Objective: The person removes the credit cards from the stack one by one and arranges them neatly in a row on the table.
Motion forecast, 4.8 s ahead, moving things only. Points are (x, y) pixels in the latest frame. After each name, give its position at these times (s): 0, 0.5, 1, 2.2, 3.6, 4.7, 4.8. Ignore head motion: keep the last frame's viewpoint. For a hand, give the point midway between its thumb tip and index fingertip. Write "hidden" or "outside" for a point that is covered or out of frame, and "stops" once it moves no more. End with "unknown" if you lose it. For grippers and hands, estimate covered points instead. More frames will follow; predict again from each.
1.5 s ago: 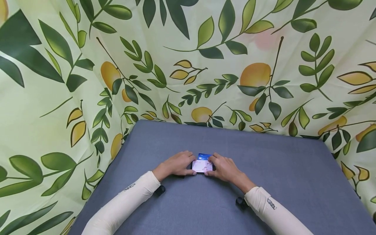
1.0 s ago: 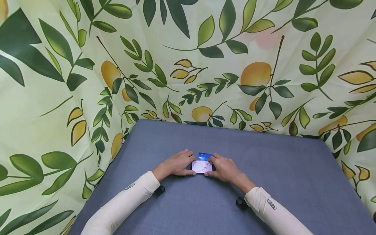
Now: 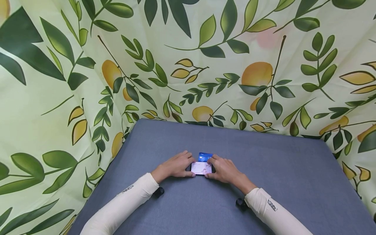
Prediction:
right hand: (208, 171) (207, 171) (207, 173) (204, 174) stops

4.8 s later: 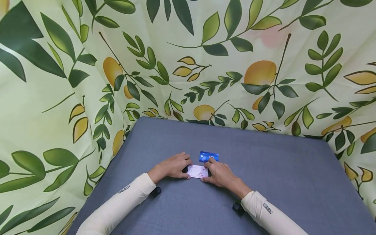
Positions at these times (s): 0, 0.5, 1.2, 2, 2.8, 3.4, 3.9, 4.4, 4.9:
left hand: (193, 173) (193, 173) (193, 173) (196, 168) (202, 161) (205, 159) stops
right hand: (204, 175) (204, 175) (204, 176) (207, 172) (214, 165) (215, 161) stops

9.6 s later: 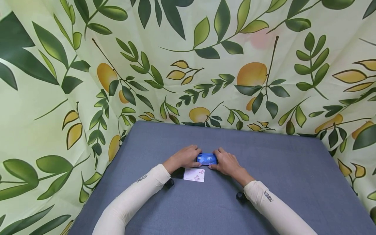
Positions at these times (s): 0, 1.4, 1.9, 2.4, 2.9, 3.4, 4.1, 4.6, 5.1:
blue VIP card: (207, 159) (208, 160) (207, 160) (208, 161) (208, 162) (209, 163) (210, 163) stops
left hand: (203, 160) (204, 162) (204, 162) (204, 162) (204, 163) (205, 164) (206, 166) stops
right hand: (213, 161) (214, 163) (213, 163) (214, 163) (214, 164) (215, 165) (216, 166) stops

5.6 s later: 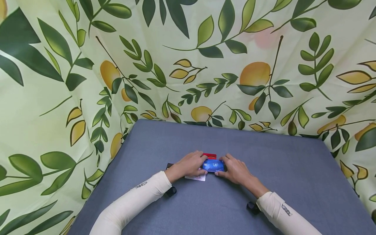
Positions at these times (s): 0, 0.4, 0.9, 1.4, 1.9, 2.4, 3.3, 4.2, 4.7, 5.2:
blue VIP card: (213, 165) (214, 166) (214, 168) (215, 169) (215, 169) (215, 170) (216, 172) stops
left hand: (209, 167) (210, 169) (211, 170) (211, 171) (212, 172) (212, 173) (213, 174) stops
right hand: (219, 168) (220, 169) (221, 171) (221, 172) (222, 173) (222, 174) (223, 176) stops

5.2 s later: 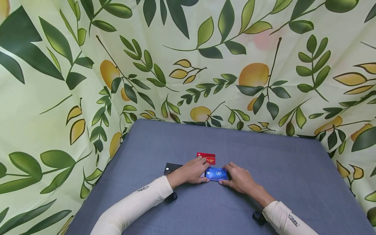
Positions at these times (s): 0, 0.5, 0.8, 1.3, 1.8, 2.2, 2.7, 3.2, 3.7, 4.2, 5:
right hand: (223, 178) (223, 178) (223, 178) (223, 178) (223, 178) (223, 178) (223, 178) (221, 173) (217, 167) (214, 163) (211, 160)

